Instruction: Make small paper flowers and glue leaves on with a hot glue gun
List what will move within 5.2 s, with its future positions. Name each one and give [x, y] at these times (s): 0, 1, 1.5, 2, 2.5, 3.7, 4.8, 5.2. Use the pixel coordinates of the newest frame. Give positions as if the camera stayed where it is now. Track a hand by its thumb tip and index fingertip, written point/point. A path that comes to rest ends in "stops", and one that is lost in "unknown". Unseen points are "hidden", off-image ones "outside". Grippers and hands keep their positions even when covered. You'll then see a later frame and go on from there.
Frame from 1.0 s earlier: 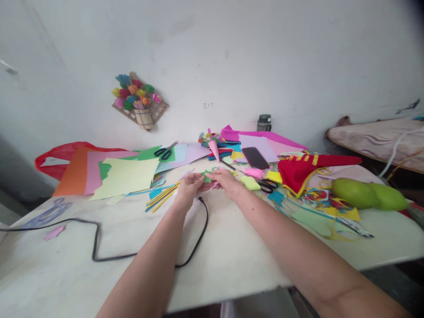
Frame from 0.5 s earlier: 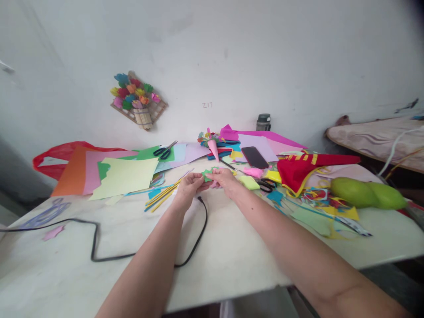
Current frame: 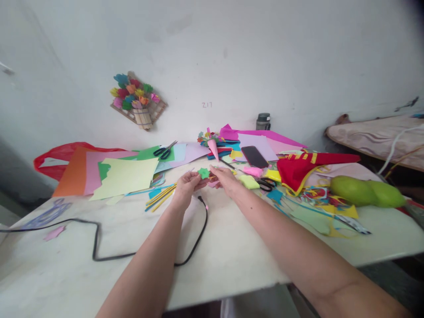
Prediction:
small green paper flower: [204, 173] [169, 162] [167, 163] [164, 165] [175, 169] [178, 170] stops
white hot glue gun: [193, 202] [193, 202] [182, 188] [193, 180] [203, 159] [200, 165] stops
left hand: [204, 176]/[199, 176] [169, 165]/[166, 166] [166, 166]/[165, 166] [164, 168]/[162, 169] [175, 171]/[172, 173] [179, 172]/[175, 173] [179, 172]/[177, 174] [180, 173]/[178, 173]
right hand: [209, 167]/[209, 174] [182, 199]/[183, 202] [189, 194]/[190, 186] [203, 183]/[204, 177] [201, 169]/[204, 173] [196, 176]/[204, 179] stops

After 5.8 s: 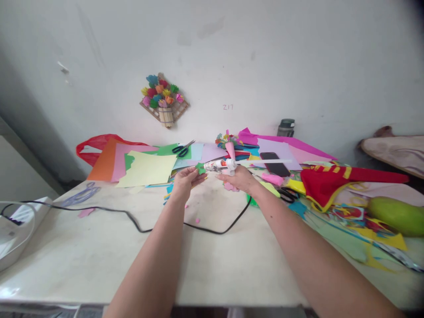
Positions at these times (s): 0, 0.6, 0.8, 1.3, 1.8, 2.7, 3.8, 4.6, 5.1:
small green paper flower: [200, 168] [195, 165] [188, 162] [187, 162] [185, 161] [206, 170] [209, 173] stops
white hot glue gun: [222, 165] [224, 164] [223, 172] [211, 181] [214, 186] stops
tiny pink paper flower center: [187, 206] [187, 206] [187, 206] [187, 206] [186, 206] hidden hidden [211, 171] [211, 171]
left hand: [201, 170]/[198, 171] [195, 168]/[192, 169] [188, 165]/[184, 165] [186, 164]/[184, 165] [185, 164]/[182, 165] [205, 172]/[205, 173] [208, 174]/[207, 174] stops
right hand: [218, 176]/[222, 179] [220, 174]/[224, 177] [219, 180]/[225, 174] [220, 190]/[219, 179] [186, 207]/[189, 210] [211, 171]/[211, 171] [212, 171]/[212, 170] [213, 170]/[215, 168] [211, 171]/[214, 172]

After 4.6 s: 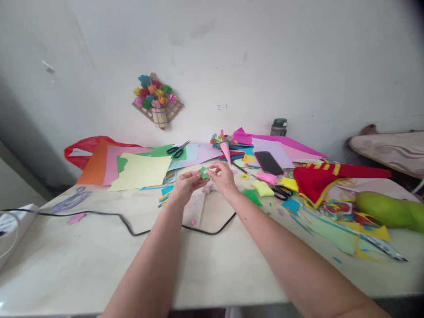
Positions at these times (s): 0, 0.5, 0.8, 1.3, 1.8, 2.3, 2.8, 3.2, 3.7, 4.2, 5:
small green paper flower: [205, 173] [205, 174] [206, 174] [207, 175] [207, 174] [206, 173] [202, 168] [201, 164] [206, 166] [203, 173] [203, 175]
tiny pink paper flower center: [205, 171] [205, 172] [205, 173] [206, 173] [206, 173] [207, 173] [202, 168] [201, 164] [206, 166] [203, 173] [203, 174]
right hand: [207, 171]/[210, 169] [206, 172]/[209, 172] [212, 167]/[210, 171] [206, 172]/[208, 175] [207, 171]/[207, 176] [212, 167]/[208, 165] [232, 152]/[228, 152] [209, 170]/[209, 163] [211, 169]/[211, 173] [209, 176]/[209, 178] [210, 177]/[209, 180]

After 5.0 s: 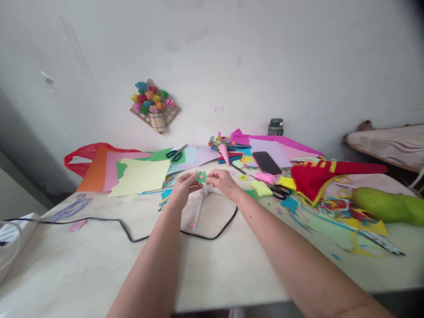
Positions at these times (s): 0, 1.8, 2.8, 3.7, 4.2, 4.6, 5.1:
right hand: [208, 180]/[207, 182] [212, 167]/[212, 166] [209, 168]/[205, 175] [203, 180]/[204, 159] [202, 184]/[199, 165] [202, 184]/[197, 167] [201, 185]/[196, 168]

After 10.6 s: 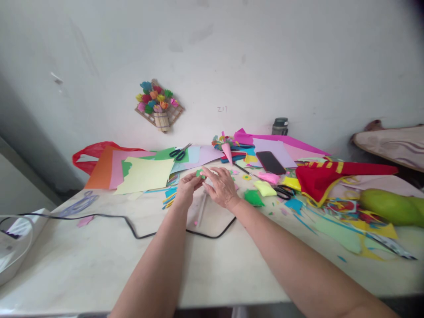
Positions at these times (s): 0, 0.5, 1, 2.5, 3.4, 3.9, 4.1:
small green paper flower: [201, 174] [200, 174] [200, 175] [202, 173] [208, 175] stops
left hand: [201, 176]/[202, 172] [202, 176]/[201, 171] [202, 177]/[201, 171] [203, 176]/[203, 171] [207, 178]/[205, 179] [205, 180]/[209, 178] [198, 177]/[206, 174]
right hand: [205, 184]/[202, 168] [205, 183]/[202, 167] [204, 185]/[198, 169] [207, 181]/[203, 166] [214, 171]/[214, 173] [213, 174]/[214, 177] [215, 173]/[216, 176]

